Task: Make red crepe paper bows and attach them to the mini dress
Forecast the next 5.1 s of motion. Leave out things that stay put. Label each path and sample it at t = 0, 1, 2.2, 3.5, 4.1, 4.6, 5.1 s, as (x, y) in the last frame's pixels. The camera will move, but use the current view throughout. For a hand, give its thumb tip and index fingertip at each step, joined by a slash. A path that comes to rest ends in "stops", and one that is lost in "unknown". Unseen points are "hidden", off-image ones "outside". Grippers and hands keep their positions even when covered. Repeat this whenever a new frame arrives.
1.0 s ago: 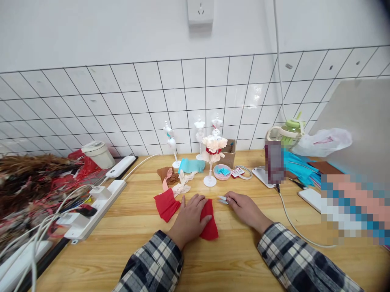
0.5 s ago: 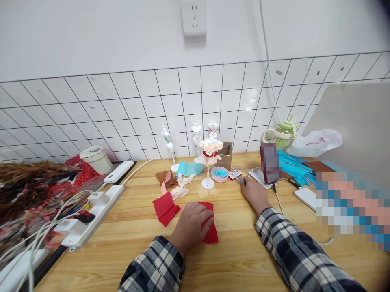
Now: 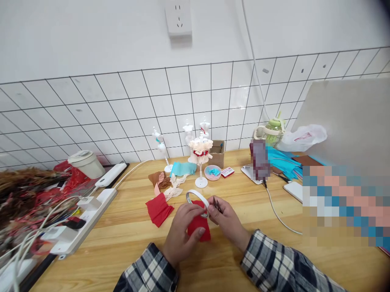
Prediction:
white tape roll: (198, 204) (203, 210) (193, 213) (202, 199) (197, 199) (193, 199) (194, 199)
black thread snips: (216, 205) (223, 202) (217, 218) (216, 209) stops
left hand: (204, 228)/(205, 211) (197, 229)/(200, 218) (186, 218)/(187, 205) (200, 217)/(206, 214) (200, 216)/(206, 215) (193, 214)/(199, 213) (194, 214)/(202, 211)
right hand: (209, 204)/(208, 208) (218, 204)/(217, 209) (203, 222)/(204, 222) (204, 209)/(208, 209) (206, 208)/(209, 207) (209, 204)/(205, 193) (207, 208)/(208, 205)

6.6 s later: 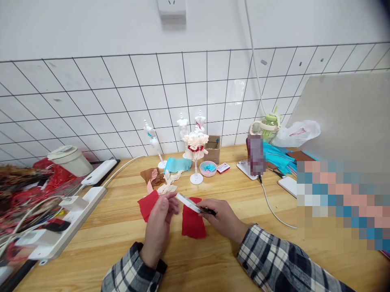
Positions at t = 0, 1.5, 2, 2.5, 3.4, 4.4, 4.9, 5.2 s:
white tape roll: (188, 203) (169, 195) (173, 197) (180, 198) (178, 197) (184, 203) (176, 198) (178, 198)
black thread snips: (207, 211) (204, 205) (197, 211) (194, 213) (194, 213) (205, 211) (193, 209) (194, 210)
left hand: (167, 200)/(175, 193) (173, 197)/(176, 199) (181, 202)/(180, 199) (185, 205)/(185, 204) (187, 205)/(185, 203) (197, 215)/(194, 204) (188, 206)/(181, 191) (189, 208)/(183, 193)
right hand: (199, 215)/(193, 213) (196, 209)/(193, 202) (199, 208)/(194, 220) (198, 210)/(195, 224) (195, 211)/(196, 227) (200, 212)/(197, 214) (197, 210)/(198, 222) (198, 209)/(199, 225)

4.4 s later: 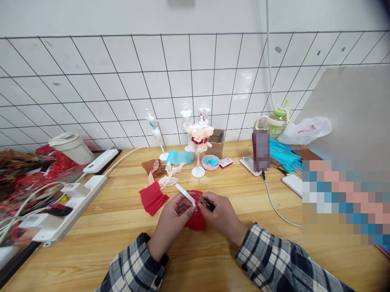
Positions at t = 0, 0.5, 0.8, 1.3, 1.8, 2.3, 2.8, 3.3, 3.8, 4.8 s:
white tape roll: (185, 195) (176, 190) (178, 190) (178, 191) (182, 193) (183, 193) (187, 193) (188, 189) (185, 190) (179, 183)
black thread snips: (206, 204) (194, 202) (194, 202) (194, 203) (196, 204) (196, 202) (208, 199) (206, 203) stops
left hand: (198, 208)/(195, 197) (189, 198)/(182, 183) (190, 201)/(184, 185) (191, 200)/(186, 185) (195, 204)/(189, 188) (195, 204)/(188, 186) (198, 209)/(190, 185) (191, 204)/(196, 195) (191, 200)/(194, 195) (193, 204)/(186, 184)
right hand: (200, 205)/(198, 207) (198, 203)/(198, 215) (199, 202)/(199, 217) (199, 201)/(199, 216) (196, 204)/(196, 212) (197, 203)/(196, 212) (200, 202)/(198, 199) (199, 205)/(197, 207) (196, 207)/(198, 209) (198, 205)/(201, 185)

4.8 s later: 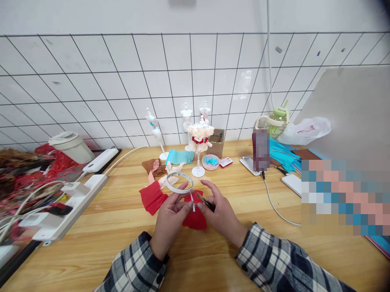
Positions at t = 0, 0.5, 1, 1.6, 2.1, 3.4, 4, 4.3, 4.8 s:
white tape roll: (180, 182) (170, 186) (172, 188) (171, 189) (168, 187) (181, 194) (173, 191) (173, 192) (178, 194)
black thread snips: (207, 204) (196, 203) (197, 203) (198, 203) (193, 206) (207, 201) (194, 204) (194, 203) (199, 205)
left hand: (194, 203)/(187, 183) (192, 200)/(183, 181) (196, 203)/(186, 182) (196, 202)/(186, 181) (178, 190)/(180, 185) (197, 207)/(192, 191) (190, 198)/(182, 182) (191, 199)/(183, 182) (196, 204)/(188, 186)
right hand: (198, 204)/(202, 184) (198, 205)/(199, 211) (197, 206)/(198, 210) (198, 205)/(197, 209) (195, 209)/(195, 215) (201, 202)/(198, 201) (196, 206)/(199, 216) (196, 205)/(197, 214) (194, 207)/(193, 210)

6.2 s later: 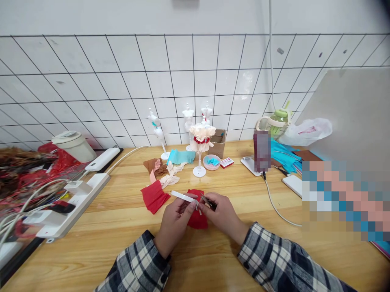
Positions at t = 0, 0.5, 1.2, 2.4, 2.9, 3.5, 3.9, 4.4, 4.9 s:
white tape roll: (183, 197) (185, 191) (188, 185) (172, 186) (175, 187) (177, 189) (173, 194) (178, 184) (183, 192)
black thread snips: (208, 203) (208, 204) (209, 202) (196, 204) (197, 202) (201, 202) (211, 199) (209, 202) (208, 206)
left hand: (195, 203)/(197, 197) (191, 199)/(195, 193) (201, 207)/(195, 194) (192, 199)/(184, 185) (196, 202)/(188, 186) (197, 203)/(188, 188) (184, 193)/(183, 196) (179, 195)/(180, 196) (194, 198)/(188, 192)
right hand: (198, 205)/(201, 209) (199, 205)/(199, 207) (200, 205)/(203, 208) (198, 207)/(196, 204) (199, 204)/(197, 203) (201, 202)/(198, 204) (208, 203)/(207, 209) (211, 196)/(204, 194) (198, 207)/(198, 204)

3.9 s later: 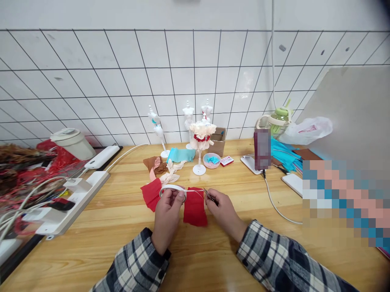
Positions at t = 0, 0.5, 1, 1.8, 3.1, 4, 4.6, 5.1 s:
white tape roll: (173, 191) (178, 182) (183, 189) (171, 187) (173, 189) (173, 188) (178, 187) (181, 184)
black thread snips: (211, 197) (209, 200) (208, 203) (197, 199) (198, 206) (198, 200) (205, 204) (205, 206)
left hand: (184, 191)/(183, 194) (180, 193)/(180, 193) (194, 195)/(188, 190) (193, 196)/(181, 188) (197, 200)/(184, 191) (193, 196)/(184, 192) stops
right hand: (208, 200)/(207, 206) (211, 194)/(205, 192) (198, 205)/(197, 201) (199, 203)/(201, 206) (200, 201)/(201, 211) (199, 201)/(201, 211) (197, 207)/(196, 201) (195, 208)/(193, 210)

